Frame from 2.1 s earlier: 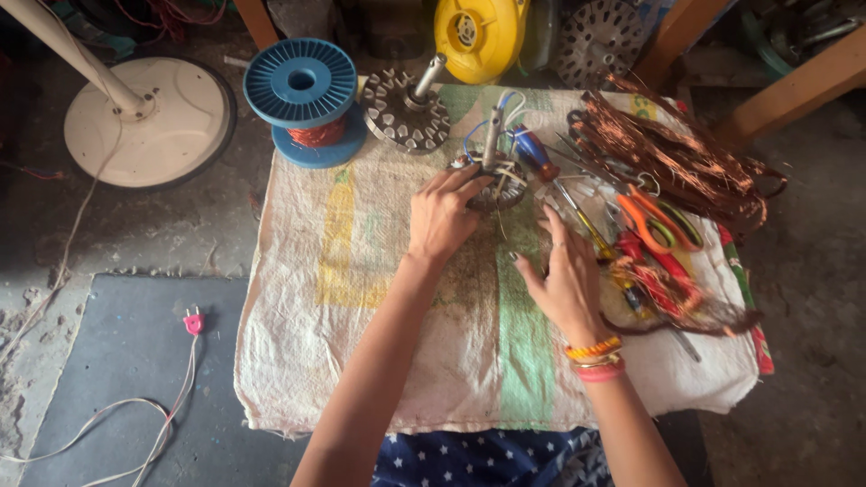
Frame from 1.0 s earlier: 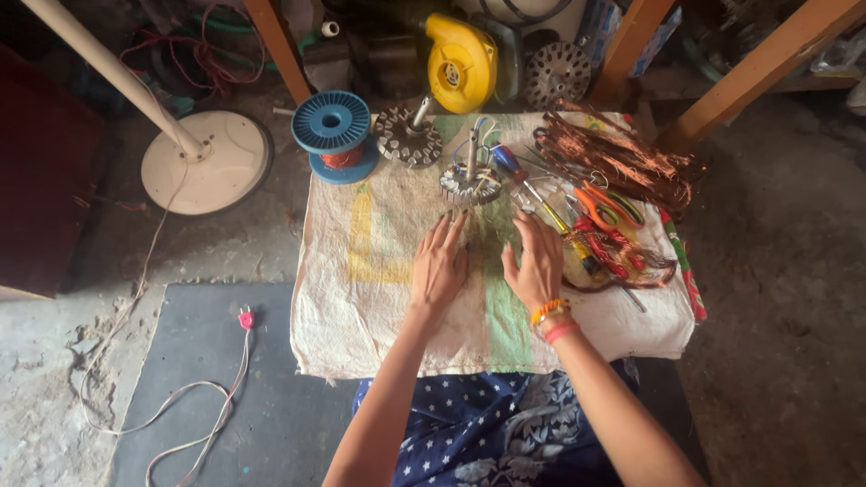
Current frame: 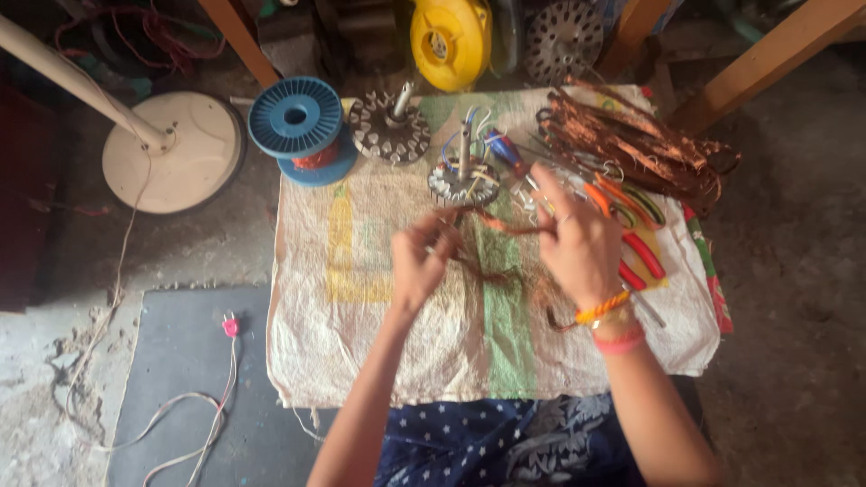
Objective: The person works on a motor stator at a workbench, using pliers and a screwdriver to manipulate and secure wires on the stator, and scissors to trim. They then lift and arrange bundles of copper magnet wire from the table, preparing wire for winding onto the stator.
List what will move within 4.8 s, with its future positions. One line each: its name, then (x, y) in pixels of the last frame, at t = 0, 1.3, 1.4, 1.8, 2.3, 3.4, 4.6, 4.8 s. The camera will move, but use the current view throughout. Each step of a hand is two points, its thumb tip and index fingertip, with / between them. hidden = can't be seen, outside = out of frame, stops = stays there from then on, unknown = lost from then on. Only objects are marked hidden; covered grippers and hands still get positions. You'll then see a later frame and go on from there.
loop of copper wire: (503, 250) (487, 244) (484, 243) (470, 238) (459, 252) (488, 229) (420, 322) (420, 316)
red-handled pliers: (633, 254) (633, 254) (633, 254) (633, 254) (633, 254) (633, 254) (605, 231) (610, 233)
left hand: (454, 233)/(458, 208) (408, 222)/(403, 220) (414, 218)/(408, 222) (427, 244)/(439, 249) (387, 218)/(400, 221) (385, 225)/(402, 237) (439, 231)/(428, 229) (444, 249)/(437, 237)
right hand: (543, 207)/(537, 163) (579, 208)/(565, 195) (576, 206)/(567, 188) (459, 294)/(477, 227) (495, 305)/(487, 282) (576, 206)/(577, 199) (609, 239)/(647, 197) (609, 246)/(654, 204)

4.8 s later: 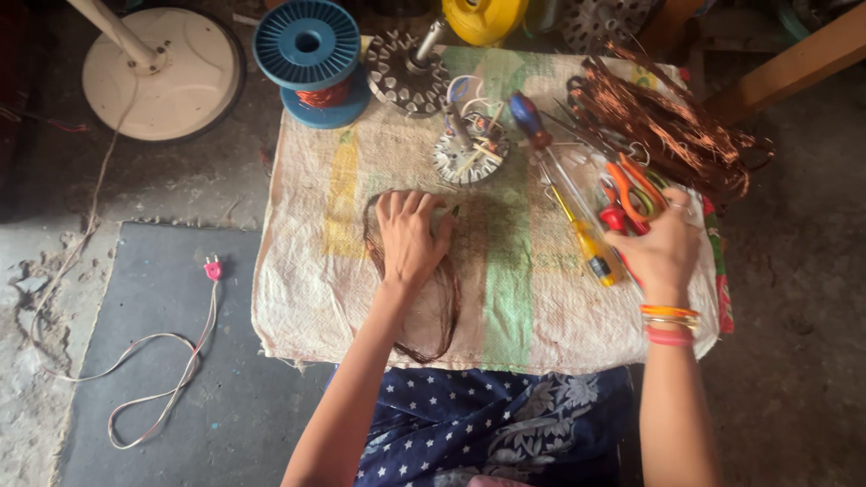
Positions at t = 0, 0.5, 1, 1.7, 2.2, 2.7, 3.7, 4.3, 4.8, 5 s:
loop of copper wire: (413, 281) (419, 278) (420, 278) (419, 278) (415, 277) (419, 269) (451, 197) (487, 184) (481, 211) (494, 212)
red-handled pliers: (620, 219) (526, 244) (499, 232) (501, 228) (568, 218) (642, 263) stops
left hand: (445, 216)/(440, 202) (437, 207)/(440, 193) (440, 206)/(440, 193) (434, 202)/(438, 192) (400, 200)/(369, 162) (436, 232)/(443, 209) (310, 154)/(352, 155) (401, 143)/(403, 164) (450, 206)/(452, 230) (446, 219)/(446, 240)
right hand: (612, 234)/(664, 197) (525, 251)/(494, 244) (504, 242)/(489, 231) (499, 233)/(495, 238) (575, 243)/(578, 240) (475, 233)/(484, 160) (505, 236)/(513, 224) (587, 179)/(606, 147) (513, 129)/(523, 101) (539, 130)/(536, 119)

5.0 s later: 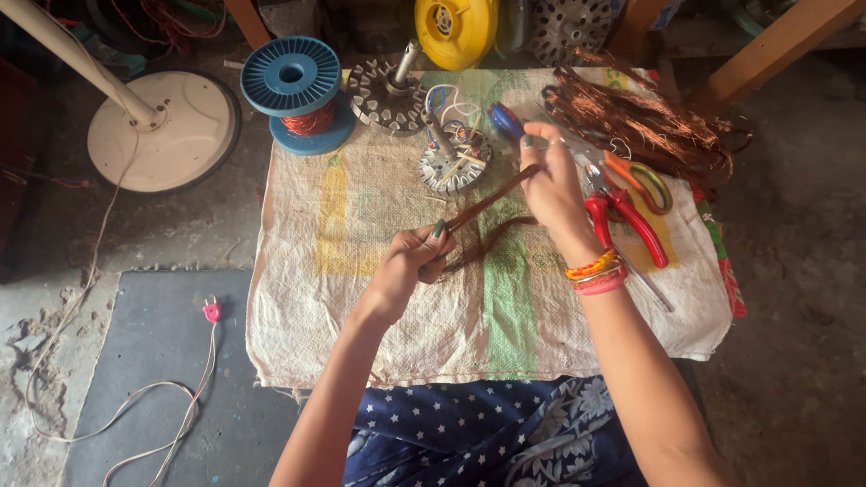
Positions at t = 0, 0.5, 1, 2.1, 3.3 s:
loop of copper wire: (487, 223) (495, 187) (497, 195) (512, 211) (483, 207)
left hand: (441, 236)/(443, 257) (484, 185)/(479, 166) (442, 193)/(448, 218) (465, 162)/(467, 163) (389, 166)/(402, 180)
right hand: (523, 142)/(520, 133) (518, 158)/(528, 114) (549, 166)/(547, 129) (534, 147)/(547, 112) (587, 172)/(593, 161)

